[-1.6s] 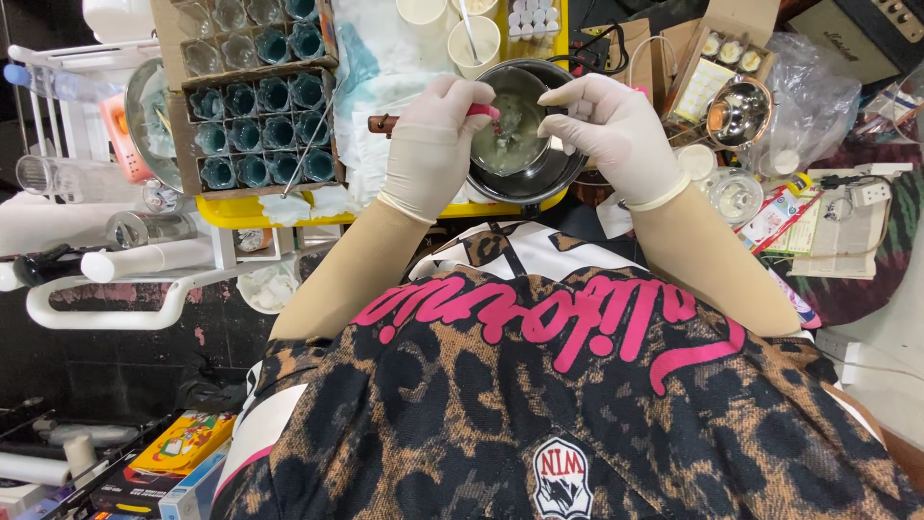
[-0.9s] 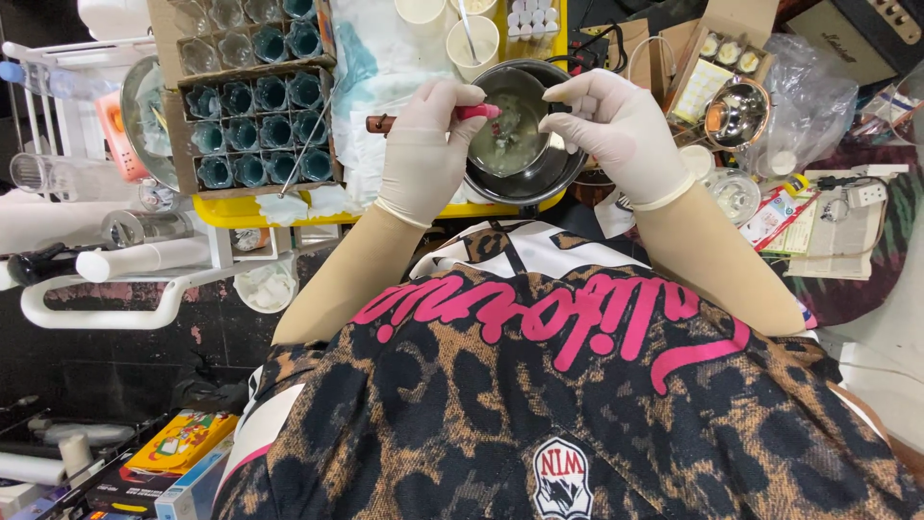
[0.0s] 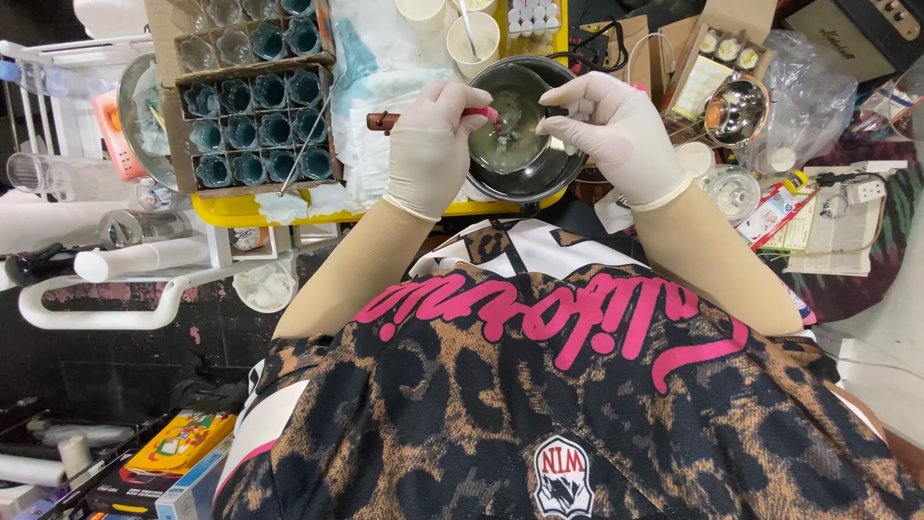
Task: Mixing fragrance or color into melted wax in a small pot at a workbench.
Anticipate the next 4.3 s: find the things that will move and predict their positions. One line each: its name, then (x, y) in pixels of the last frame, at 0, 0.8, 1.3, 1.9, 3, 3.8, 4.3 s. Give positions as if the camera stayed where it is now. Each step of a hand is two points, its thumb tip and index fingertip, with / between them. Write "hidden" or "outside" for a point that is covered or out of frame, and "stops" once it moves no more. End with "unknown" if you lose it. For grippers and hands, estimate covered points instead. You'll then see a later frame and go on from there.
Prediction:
small pink dye bottle: (479, 113) (487, 105) (507, 126) (514, 143) (503, 134) outside hidden
small black bottle cap: hidden (561, 104) (553, 113) (536, 139) hidden outside hidden
left hand: (482, 113)/(481, 99) (469, 100)/(482, 90) (487, 115)/(515, 119) (495, 137)/(515, 140) (492, 135)/(506, 126) (449, 130)/(455, 105) (435, 137)/(440, 113)
right hand: (552, 125)/(547, 103) (556, 118)/(554, 97) (546, 130)/(546, 97) (532, 156)/(524, 122) (519, 137)/(538, 127) outside outside

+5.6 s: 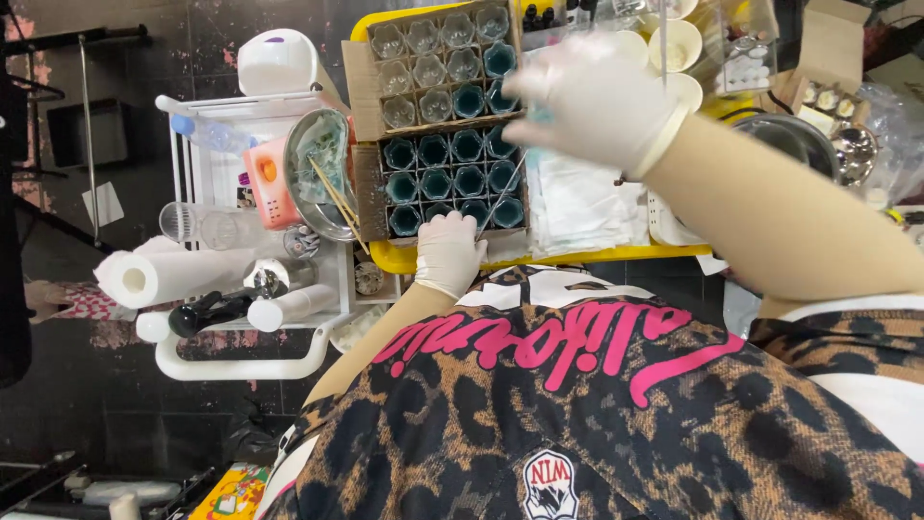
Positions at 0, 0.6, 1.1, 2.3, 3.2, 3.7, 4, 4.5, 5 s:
thin metal stirring spoon: (501, 195) (560, 175) (619, 156) (796, 203) (769, 217) (743, 233) (756, 221) (738, 234) (729, 224)
left hand: (484, 244)/(469, 234) (475, 244)/(467, 247) (516, 229)/(522, 239) (615, 203)/(614, 182) (603, 203)/(599, 184) stops
right hand: (511, 133)/(523, 89) (492, 233)/(490, 228) (567, 236)/(551, 220) (810, 219)/(802, 222) (792, 222)/(786, 227) (768, 237)/(756, 239) (783, 231)/(776, 233) (769, 247)/(759, 247) (748, 240)/(741, 240)

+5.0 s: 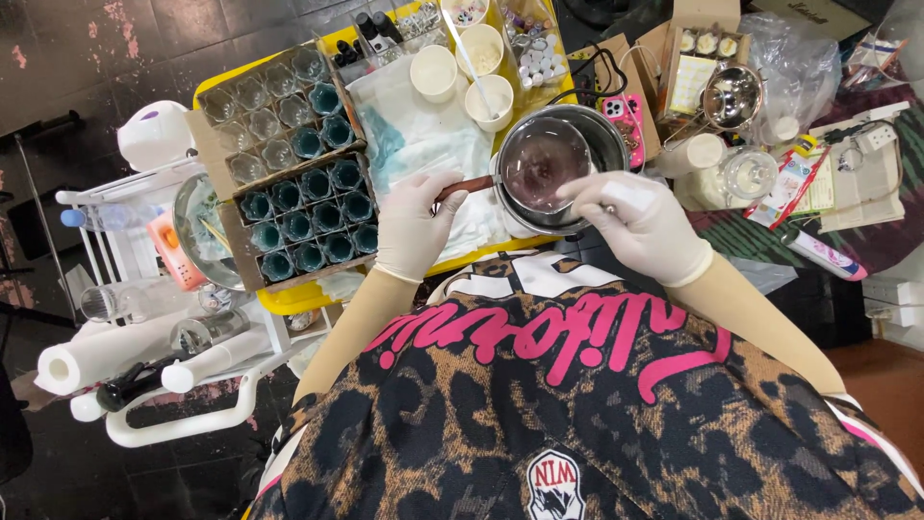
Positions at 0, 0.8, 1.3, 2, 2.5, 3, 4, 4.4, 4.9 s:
thin metal stirring spoon: (552, 195) (552, 183) (569, 175) (549, 188) (552, 178) (560, 169) (563, 199) (566, 200) (554, 187)
right hand: (586, 205)/(581, 207) (589, 203)/(585, 207) (603, 189)/(599, 196) (582, 202)/(577, 204) (583, 198)/(581, 203) (582, 183)/(582, 181) (599, 193)/(590, 199) (603, 191)/(592, 197) (591, 195)/(582, 201)

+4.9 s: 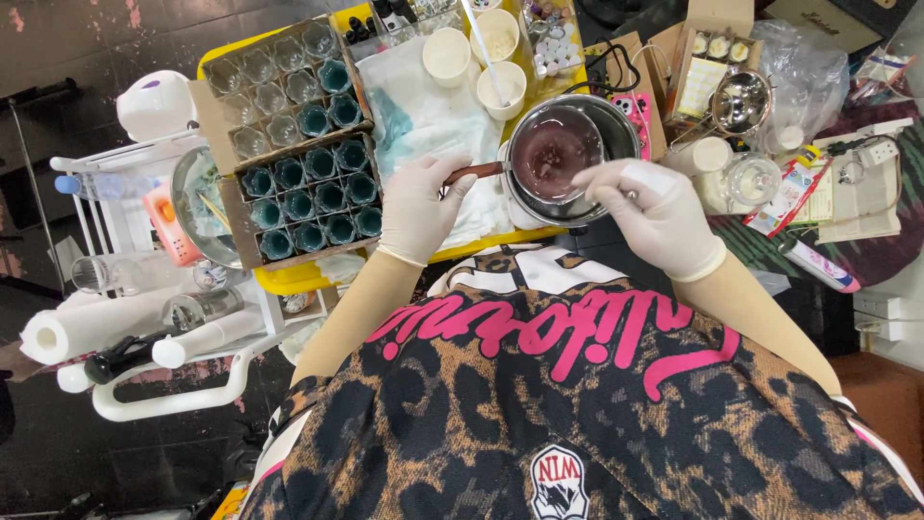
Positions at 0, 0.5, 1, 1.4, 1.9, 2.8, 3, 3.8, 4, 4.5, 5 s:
thin metal stirring spoon: (564, 178) (573, 171) (581, 163) (563, 166) (578, 162) (600, 152) (585, 175) (592, 174) (591, 153) (603, 141) (606, 134)
left hand: (472, 180)/(468, 162) (471, 180)/(469, 164) (472, 180)/(470, 164) (474, 179)/(472, 164) (474, 180)/(472, 165) (473, 181)/(471, 164) (473, 180)/(471, 163) (475, 183)/(471, 166) (474, 186)/(455, 137) (369, 17)/(366, 27) (385, 67)/(376, 58)
right hand: (602, 188)/(592, 194) (607, 186)/(598, 190) (612, 175)/(608, 178) (589, 181)/(586, 181) (606, 175)/(602, 174) (644, 147)/(629, 156) (633, 159)/(618, 167) (637, 155)/(625, 169) (648, 148)/(631, 158) (663, 146)/(648, 155) (665, 139)/(648, 148)

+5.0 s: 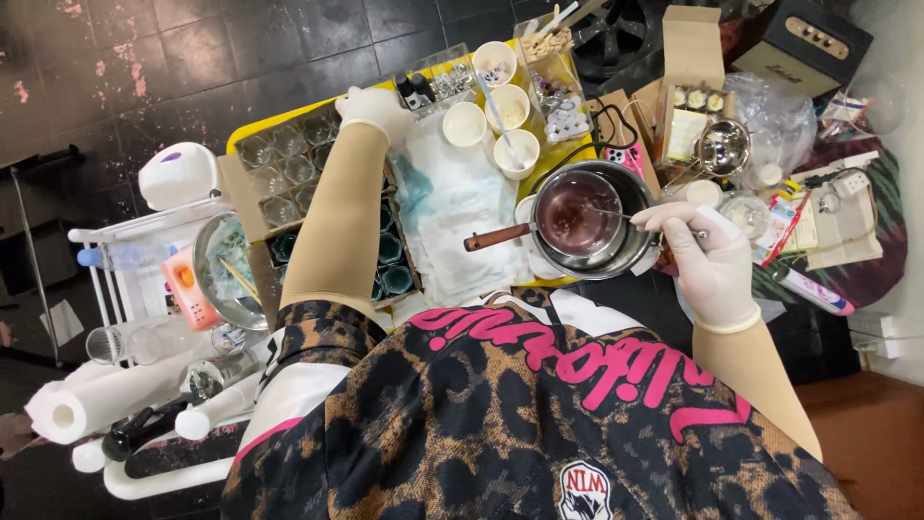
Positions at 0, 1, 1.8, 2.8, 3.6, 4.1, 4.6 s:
small pink dye bottle: hidden (486, 172) (621, 229) (628, 242) (619, 237) (620, 244) (583, 234)
small black bottle cap: hidden (469, 169) (608, 228) hidden hidden hidden hidden
thin metal stirring spoon: (614, 214) (615, 229) (660, 227) (660, 236) (672, 242) (673, 249) (671, 240)
left hand: (398, 138)/(388, 128) (483, 179)/(483, 165) (613, 238)/(610, 221) (640, 234)/(603, 224) (575, 217)/(595, 213) (602, 233)/(619, 242) (585, 237)/(575, 227)
right hand: (668, 220)/(652, 227) (659, 224)/(640, 230) (611, 241)/(614, 231) (610, 253)/(613, 238) (618, 249)/(610, 224) (620, 254)/(606, 225) (635, 270)/(626, 206)

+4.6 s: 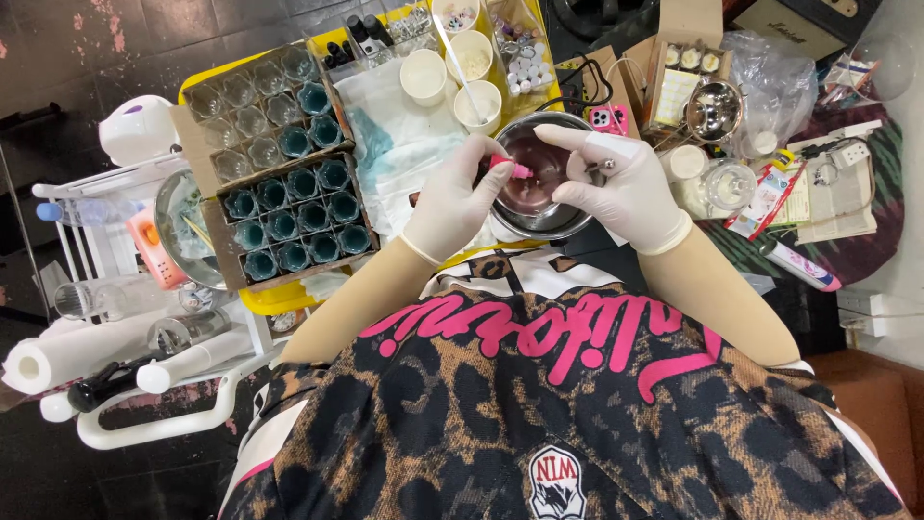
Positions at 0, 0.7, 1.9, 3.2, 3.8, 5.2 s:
small pink dye bottle: (508, 168) (509, 156) (504, 152) (498, 151) (498, 150) hidden
thin metal stirring spoon: (589, 168) (570, 169) (560, 169) (555, 161) (572, 165) (580, 162)
right hand: (553, 199)/(547, 134) (593, 168)/(570, 125) (594, 172)/(576, 182) (591, 167)/(573, 175) (611, 161)/(594, 172) (638, 149)/(610, 159)

